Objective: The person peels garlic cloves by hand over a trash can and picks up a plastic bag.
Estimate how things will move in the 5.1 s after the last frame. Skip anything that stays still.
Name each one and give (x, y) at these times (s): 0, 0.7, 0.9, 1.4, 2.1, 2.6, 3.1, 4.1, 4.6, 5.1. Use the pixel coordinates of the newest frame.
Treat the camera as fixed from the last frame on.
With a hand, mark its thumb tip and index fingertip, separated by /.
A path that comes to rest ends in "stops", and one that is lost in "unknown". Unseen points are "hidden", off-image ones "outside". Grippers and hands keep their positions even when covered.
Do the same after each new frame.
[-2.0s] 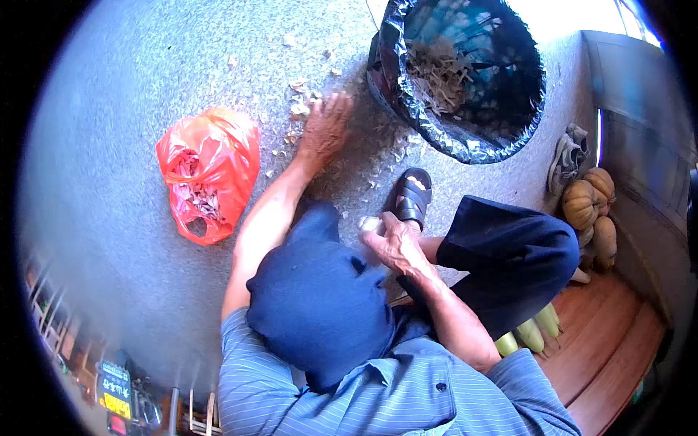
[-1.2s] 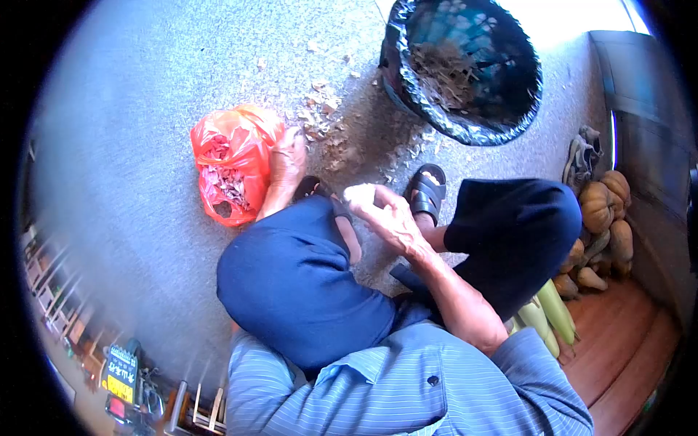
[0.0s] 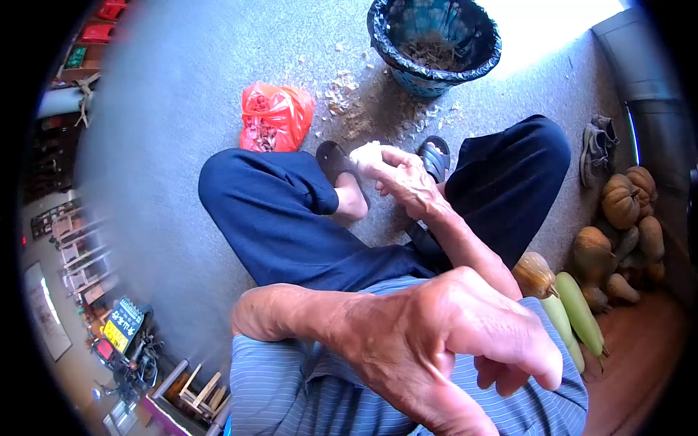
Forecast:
white garlic bulb: (366, 156) (366, 32) outside outside outside outside outside outside outside outside
left hand: outside/(550, 379) (355, 33)/(364, 20) outside outside outside outside outside outside outside outside
right hand: (365, 166)/(363, 160) (361, 50)/(362, 30) outside outside outside outside outside outside outside outside

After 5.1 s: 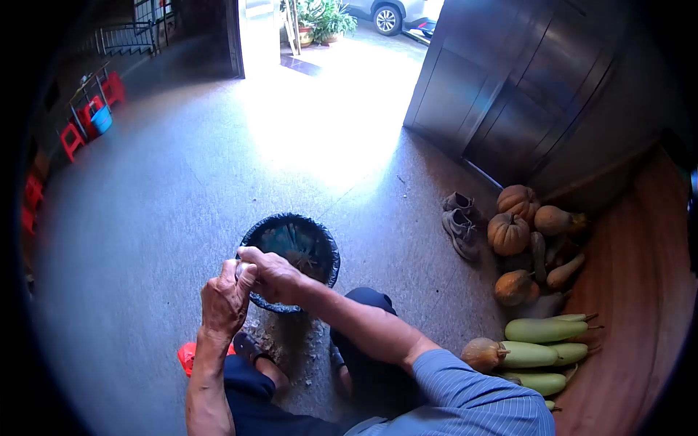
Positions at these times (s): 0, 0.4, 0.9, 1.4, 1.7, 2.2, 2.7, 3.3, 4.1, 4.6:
white garlic bulb: (242, 269) (238, 265) (233, 261) (241, 256) (243, 258) (244, 252) (248, 256) (246, 262) (243, 269) (246, 270)
left hand: (253, 269)/(240, 270) (234, 263)/(230, 266) (241, 263)/(225, 258) (244, 266)/(228, 249) (238, 258)/(233, 250) (225, 261)/(231, 250) (226, 256)/(233, 255) (239, 274)/(245, 277) (217, 261)/(231, 258) (229, 257)/(241, 257)
right hand: (243, 246)/(256, 275) (233, 253)/(234, 268) (234, 244)/(226, 263) (245, 228)/(234, 252) (246, 233)/(244, 260) (247, 228)/(235, 254) (251, 228)/(239, 260) (240, 252)/(241, 278) (245, 249)/(235, 268) (244, 258)/(241, 269)

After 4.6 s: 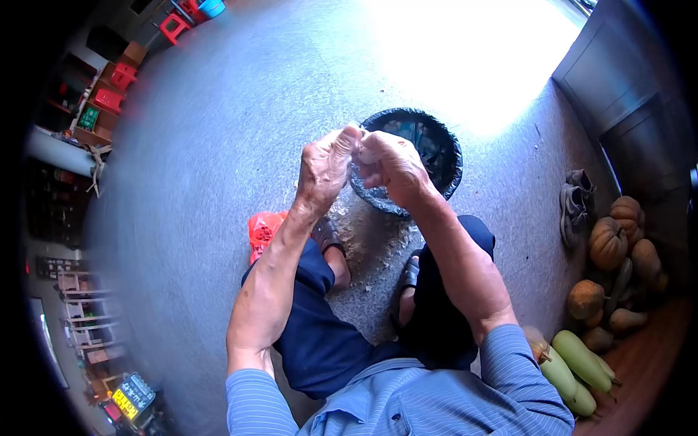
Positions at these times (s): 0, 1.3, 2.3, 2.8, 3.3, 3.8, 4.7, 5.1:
white garlic bulb: (365, 153) (373, 165) (379, 175) (381, 191) (366, 187) (370, 188) (368, 188) (375, 181)
left hand: (351, 131)/(364, 137) (350, 134)/(358, 149) (358, 138)/(366, 166) (361, 154)/(364, 177) (335, 144)/(351, 165) (346, 160)/(352, 165) (358, 179)/(358, 177) (339, 173)/(351, 181)
right hand: (368, 138)/(359, 150) (367, 138)/(359, 156) (371, 143)/(364, 169) (369, 167)/(364, 188) (356, 158)/(348, 183) (365, 144)/(351, 181) (357, 158)/(355, 184) (366, 157)/(363, 178)

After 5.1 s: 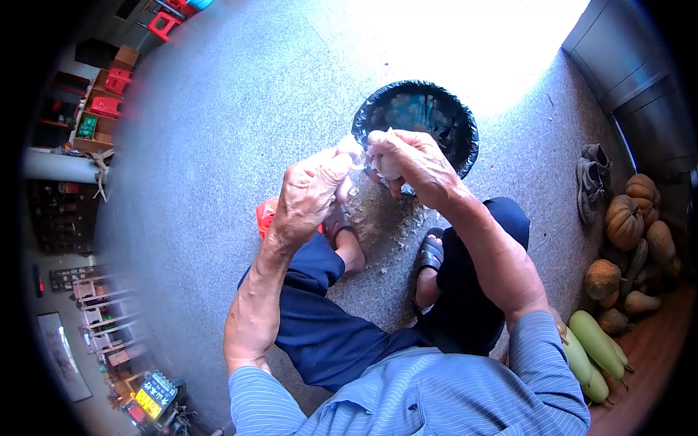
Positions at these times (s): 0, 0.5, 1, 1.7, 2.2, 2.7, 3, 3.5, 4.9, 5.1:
white garlic bulb: (386, 163) (382, 169) (385, 178) (378, 176) (350, 166) (348, 174) (351, 166) hidden (411, 155) (404, 157)
left hand: (344, 159)/(359, 166) (352, 169)/(351, 161) (364, 176)/(366, 158) (358, 157)/(371, 159) (326, 151)/(349, 151) (324, 153)/(343, 160) (336, 157)/(340, 152) (351, 162)/(345, 160) (383, 159)/(379, 139) (378, 158)/(381, 147)
right hand: (374, 138)/(372, 161) (368, 152)/(364, 168) (373, 162)/(368, 176) (368, 148)/(361, 169) (341, 144)/(346, 170) (339, 158)/(335, 165) (343, 174)/(348, 175) (366, 177)/(366, 168) (395, 153)/(384, 156) (386, 157)/(379, 162)

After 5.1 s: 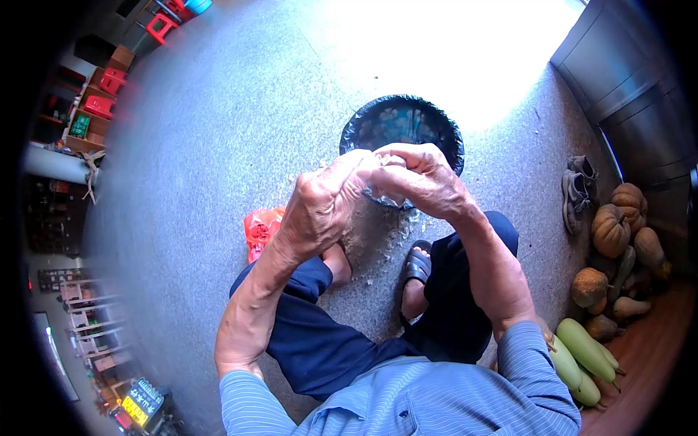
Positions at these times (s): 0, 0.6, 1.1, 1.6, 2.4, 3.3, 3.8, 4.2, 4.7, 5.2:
white garlic bulb: (390, 170) (373, 167) (368, 193) (366, 206) (386, 191) (376, 189) (388, 187) (370, 196) (365, 196) (328, 208)
single garlic clove: hidden hidden hidden hidden hidden hidden (342, 158) (342, 167) (287, 174) (242, 182)
left hand: (365, 171)/(369, 160) (357, 152)/(358, 170) (352, 160)/(355, 194) (333, 166)/(345, 188) (337, 159)/(357, 157) (339, 153)/(352, 152) (332, 141)/(343, 161) (341, 161)/(345, 164) (344, 176)/(340, 178) (243, 180)/(252, 191)
right hand: (374, 170)/(367, 174) (361, 163)/(365, 179) (349, 184)/(356, 193) (351, 165)/(342, 190) (374, 141)/(369, 183) (366, 157)/(355, 176) (377, 154)/(371, 175) (355, 174)/(354, 190) (345, 184)/(353, 187) (309, 185)/(315, 193)

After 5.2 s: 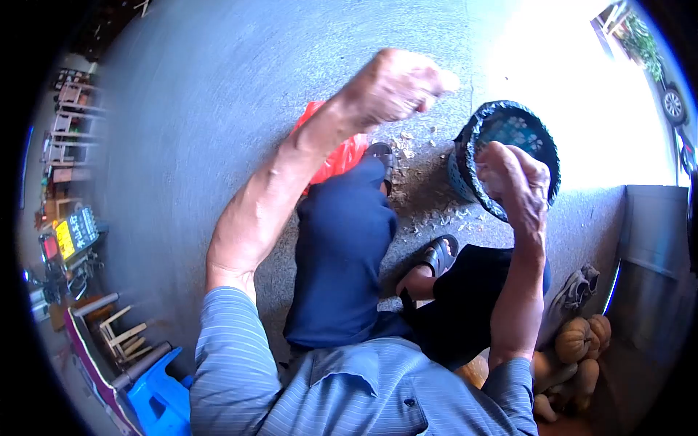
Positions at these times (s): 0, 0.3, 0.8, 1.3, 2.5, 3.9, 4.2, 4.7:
white garlic bulb: (493, 180) (518, 166) (505, 145) (537, 154) (570, 177) (576, 179) (567, 168) hidden
single garlic clove: (447, 82) (280, 148) hidden hidden hidden hidden hidden hidden
left hand: (457, 82)/(442, 99) (302, 141)/(302, 149) (313, 141)/(308, 137) (520, 151)/(512, 119) (570, 185)/(562, 176) (586, 178)/(578, 171) (568, 180)/(567, 161) (571, 182)/(573, 181)
right hand: (499, 147)/(484, 154) (533, 139)/(510, 150) (519, 144)/(494, 130) (556, 155)/(540, 136) (586, 177)/(559, 192) (587, 175)/(558, 169) (587, 170)/(559, 164) (592, 181)/(566, 174)

